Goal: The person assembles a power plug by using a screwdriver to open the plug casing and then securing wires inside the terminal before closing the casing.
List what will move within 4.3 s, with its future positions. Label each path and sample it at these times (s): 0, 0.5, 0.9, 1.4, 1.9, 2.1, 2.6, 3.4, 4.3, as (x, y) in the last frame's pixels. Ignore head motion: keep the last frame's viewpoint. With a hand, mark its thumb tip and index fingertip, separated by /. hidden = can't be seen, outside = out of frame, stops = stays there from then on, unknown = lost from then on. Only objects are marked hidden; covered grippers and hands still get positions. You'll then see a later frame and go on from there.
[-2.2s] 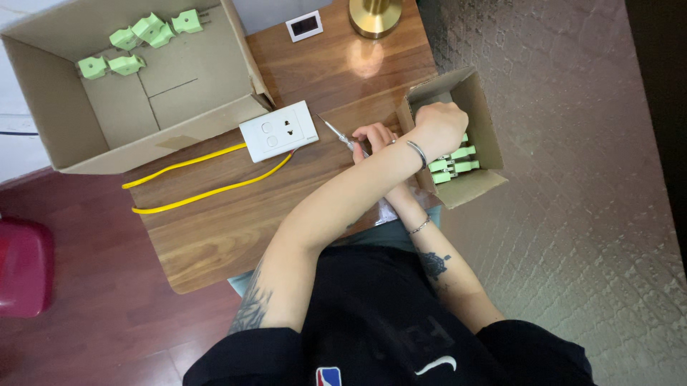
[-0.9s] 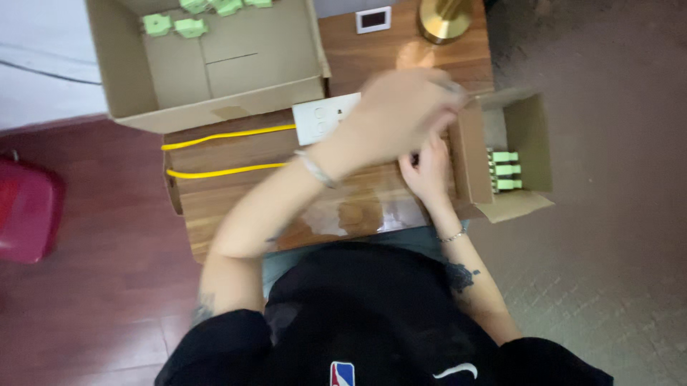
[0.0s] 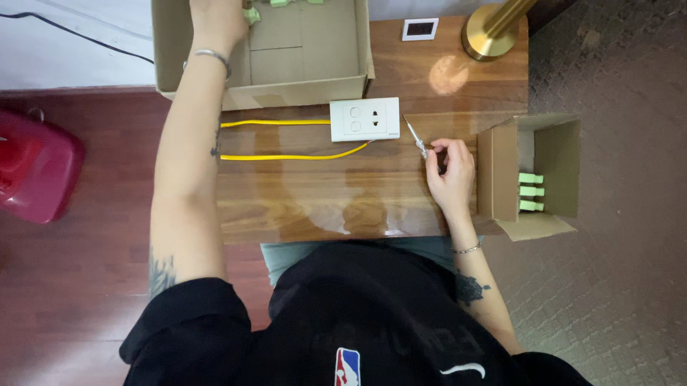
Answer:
green plug body: (250, 16) (319, 88) (361, 170) (380, 170) (379, 169) (377, 167) (376, 167) (375, 167) (370, 169)
clear-handled screwdriver: (420, 144) (420, 144) (420, 144) (420, 144) (416, 142) (418, 143) (439, 156) (396, 153) (379, 166)
left hand: (256, 12)/(246, 13) (323, 99)/(330, 67) (366, 180)/(362, 157) (385, 177)/(377, 162) (384, 176)/(374, 160) (383, 173)/(373, 161) stops
right hand: (432, 152)/(433, 147) (433, 152)/(435, 146) (425, 150)/(428, 144) (425, 151)/(428, 143) (413, 158)/(428, 149) (419, 156)/(431, 152) (423, 153)/(437, 151) (382, 154)/(392, 151) (374, 164)/(367, 164)

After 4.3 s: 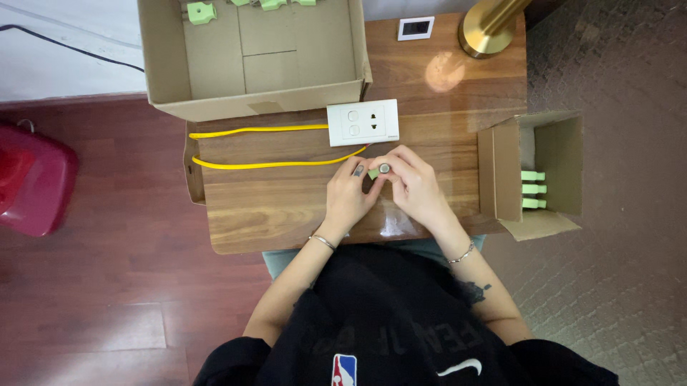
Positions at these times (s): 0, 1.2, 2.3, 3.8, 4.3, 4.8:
right hand: (379, 166)/(372, 166) (378, 176)/(379, 158) (392, 164)/(376, 146) (378, 177)/(381, 146) (376, 178)/(390, 162) (376, 168)/(389, 159)

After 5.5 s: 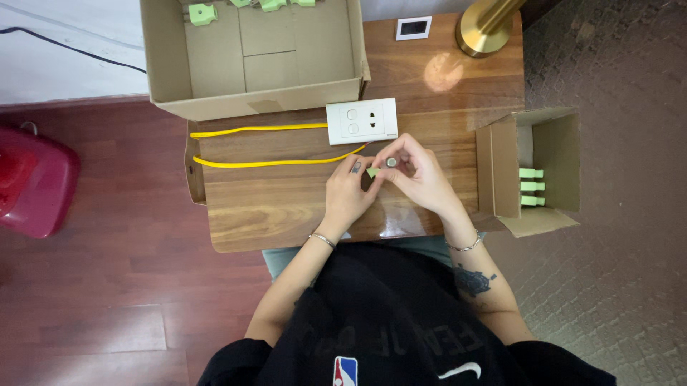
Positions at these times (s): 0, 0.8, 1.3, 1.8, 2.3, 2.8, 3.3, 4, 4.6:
clear-handled screwdriver: (390, 163) (390, 162) (392, 161) (386, 161) (387, 161) (393, 158) (435, 159) (427, 128) (425, 129)
right hand: (374, 172)/(380, 159) (376, 174)/(380, 159) (380, 176)/(382, 145) (380, 169)/(378, 157) (378, 168)/(378, 150) (382, 163)/(388, 150) (440, 155)/(452, 153) (429, 145)/(427, 144) (413, 161)/(404, 160)

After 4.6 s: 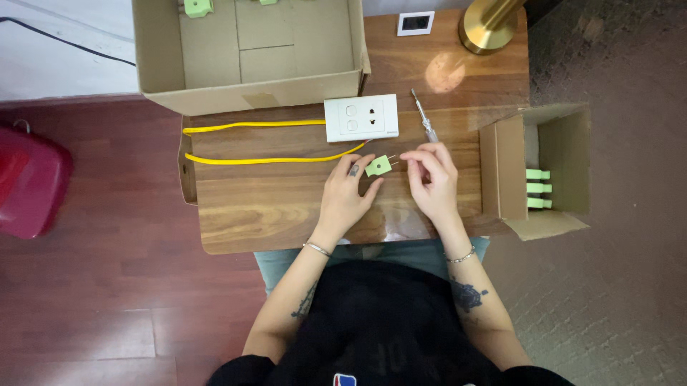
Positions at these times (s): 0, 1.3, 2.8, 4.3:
left hand: (379, 179)/(373, 158) (374, 192)/(369, 173) stops
right hand: (414, 158)/(404, 158) (398, 170)/(392, 167) (381, 188)/(381, 170) (397, 162)/(390, 151)

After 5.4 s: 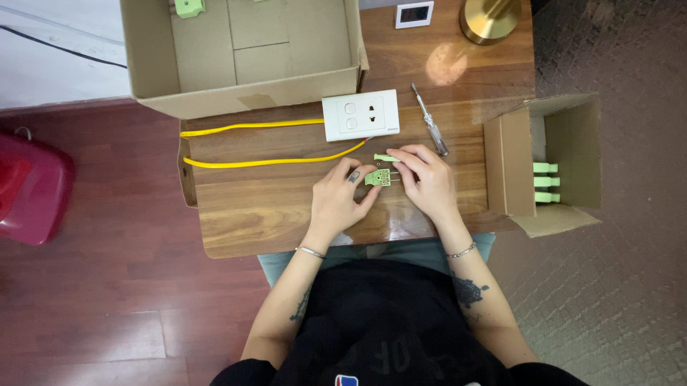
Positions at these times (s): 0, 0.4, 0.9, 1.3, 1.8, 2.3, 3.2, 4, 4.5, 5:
right hand: (396, 161)/(388, 155) (400, 158)/(391, 152) (398, 159)/(393, 154) (398, 171)/(393, 167) (395, 172)/(393, 171) (395, 170)/(394, 171) (404, 165)/(403, 165) (393, 180)/(394, 179) (395, 178)/(396, 176) (401, 169)/(401, 170)

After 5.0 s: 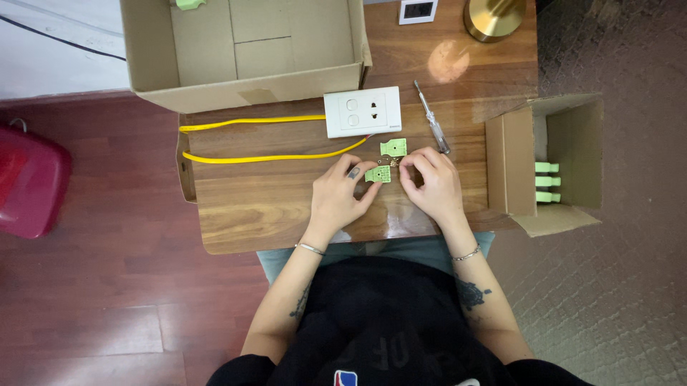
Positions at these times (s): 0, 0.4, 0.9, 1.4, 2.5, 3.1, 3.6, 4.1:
yellow cable: (276, 158) (276, 158) (276, 158) (276, 158) (278, 177) stops
left hand: (377, 186)/(375, 169) (377, 186)/(374, 168) (377, 186)/(374, 168) (353, 156)/(357, 148) (358, 181)/(360, 180) (359, 177)/(365, 177) stops
right hand: (402, 167)/(402, 168) (402, 165)/(402, 165) (391, 177)/(391, 167) stops

